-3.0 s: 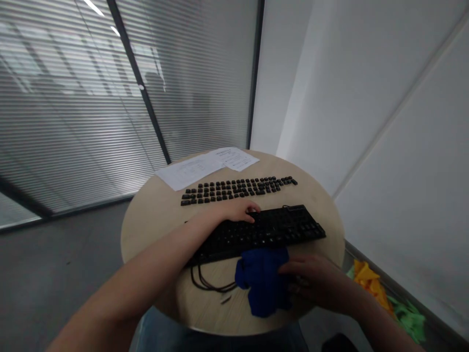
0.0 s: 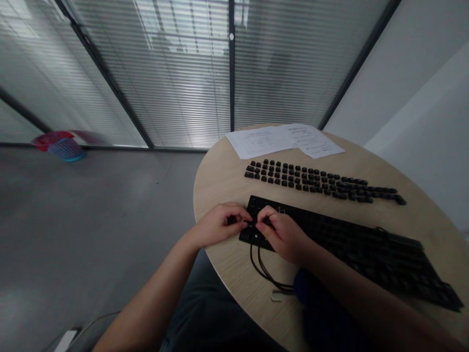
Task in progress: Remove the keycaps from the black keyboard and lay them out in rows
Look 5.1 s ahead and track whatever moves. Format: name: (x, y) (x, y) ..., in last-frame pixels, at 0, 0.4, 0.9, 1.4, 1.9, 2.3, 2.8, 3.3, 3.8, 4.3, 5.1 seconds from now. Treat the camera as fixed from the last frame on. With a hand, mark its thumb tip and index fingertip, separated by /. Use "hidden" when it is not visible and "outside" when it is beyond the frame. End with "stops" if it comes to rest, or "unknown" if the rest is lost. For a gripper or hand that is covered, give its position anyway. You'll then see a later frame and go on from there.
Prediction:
wire keycap puller: (267, 219) (269, 218) (269, 218) (276, 212) (279, 208) (279, 204) (279, 202) (279, 202) (278, 202) (280, 201) (275, 204)
wide black keycap: hidden hidden hidden hidden (253, 229) (253, 226) (254, 225) (255, 224) (253, 223) (244, 213) (244, 185)
left hand: (248, 225)/(252, 225) (249, 228)/(251, 226) (251, 229)/(253, 229) (250, 229)/(253, 228) (250, 229)/(252, 229) (250, 226)/(251, 226) (253, 224)/(253, 227) (254, 223)/(253, 226) (258, 230)/(263, 226) (247, 217)/(250, 214) (247, 190)/(252, 188)
right hand: (256, 225)/(257, 229) (259, 223)/(258, 226) (259, 222)/(259, 225) (269, 210)/(270, 217) (279, 201)/(277, 209) (278, 199)/(277, 206) (277, 197)/(275, 202) (276, 196)/(275, 201) (277, 197)/(274, 202) (277, 196)/(276, 201) (273, 198)/(271, 206)

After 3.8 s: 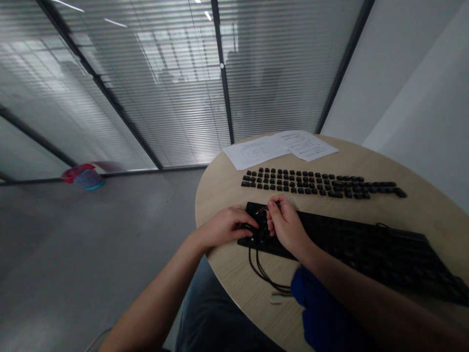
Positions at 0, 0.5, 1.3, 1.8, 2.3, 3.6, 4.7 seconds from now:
wide black keycap: (250, 229) (240, 220) (241, 194) (242, 194) (245, 190) stops
left hand: (254, 235)/(260, 231) (244, 223)/(247, 221) (244, 198)/(249, 196) (242, 198)/(247, 195) (243, 193)/(244, 190) (239, 194)/(245, 191) (238, 183)/(241, 183)

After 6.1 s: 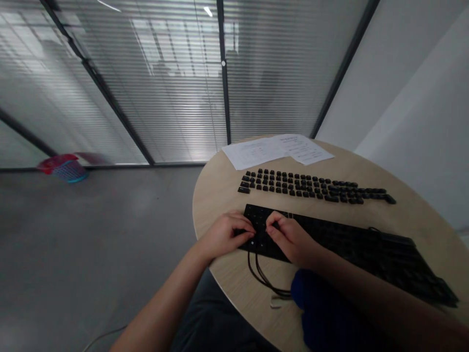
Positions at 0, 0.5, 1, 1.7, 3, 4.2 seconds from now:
wire keycap puller: (277, 225) (275, 226) (283, 222) (286, 219) (288, 221) (285, 226)
small black keycap: hidden hidden (265, 230) (258, 189) stops
left hand: (254, 234)/(257, 238) (253, 234)/(256, 236) (262, 233)/(266, 232) (255, 192)/(260, 190) (253, 185)/(256, 186) (266, 228)/(268, 232)
right hand: (265, 228)/(268, 234) (266, 226)/(267, 231) (273, 224)/(271, 228) (275, 220)/(275, 226) (275, 222)/(274, 228) (274, 230)/(278, 237)

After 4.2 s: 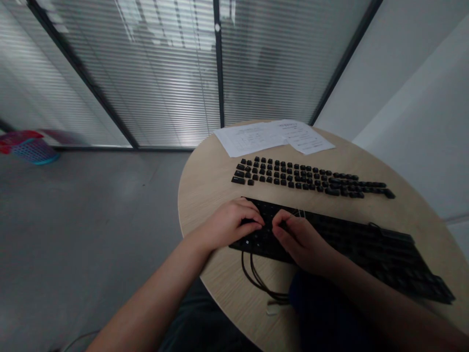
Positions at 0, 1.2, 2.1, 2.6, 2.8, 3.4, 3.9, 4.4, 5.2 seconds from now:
wire keycap puller: (284, 224) (289, 219) stops
small black keycap: hidden (268, 229) (259, 181) stops
left hand: (262, 226)/(264, 230) (267, 233)/(267, 229) (257, 184)/(257, 184) (255, 186)/(255, 185) (255, 186)/(255, 184) (249, 183)/(253, 180) (235, 179)/(240, 178) (235, 179)/(239, 179) (247, 182)/(248, 184)
right hand: (272, 228)/(275, 236) (275, 221)/(279, 227) (275, 217)/(276, 224) (276, 220)/(277, 227) stops

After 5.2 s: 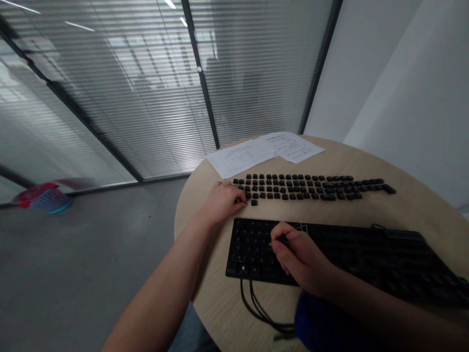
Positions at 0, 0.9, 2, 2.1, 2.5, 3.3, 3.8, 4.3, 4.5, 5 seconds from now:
wire keycap puller: (284, 238) (283, 239) (288, 235) (288, 237) (290, 233) (297, 238) (292, 257) (311, 233) (316, 237) (315, 234)
small black keycap: hidden hidden hidden hidden hidden hidden hidden hidden (280, 237) (262, 212)
left hand: (242, 203)/(244, 204) (253, 204)/(255, 203) (258, 205)/(259, 208) (268, 219)/(268, 222) (276, 231)/(270, 232) (274, 227)/(266, 230) (274, 227)/(266, 230) (274, 224)/(272, 227) (278, 240)/(276, 237) (261, 215)/(264, 214)
right hand: (269, 244)/(272, 250) (268, 245)/(271, 251) (272, 240)/(276, 248) (272, 241)/(277, 249) (277, 241)/(281, 248) (279, 247)/(284, 254) (275, 262)/(280, 269) (290, 236)/(292, 242) (292, 238)/(295, 245) (295, 234)/(297, 240)

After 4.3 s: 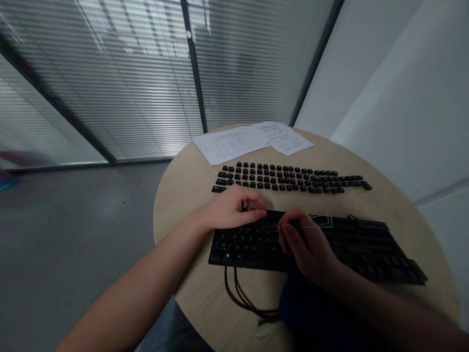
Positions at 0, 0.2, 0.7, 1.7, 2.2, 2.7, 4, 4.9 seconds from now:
wire keycap puller: (300, 224) (306, 228) (305, 225) (306, 231) (305, 225) (296, 231) (293, 245) (305, 231)
small black keycap: hidden (270, 228) (252, 202) (244, 192) stops
left hand: (265, 215)/(262, 218) (268, 231)/(266, 227) (252, 204)/(255, 204) (242, 193)/(243, 192) (256, 204)/(257, 207) (264, 231)/(267, 233) (264, 230)/(266, 232) (272, 232)/(272, 229)
right hand: (281, 226)/(281, 232) (282, 229)/(285, 235) (285, 225)/(286, 231) (287, 230)/(289, 236) (288, 229)/(289, 236) (278, 243)/(281, 248) (274, 252)/(278, 255) (283, 233)/(285, 237)

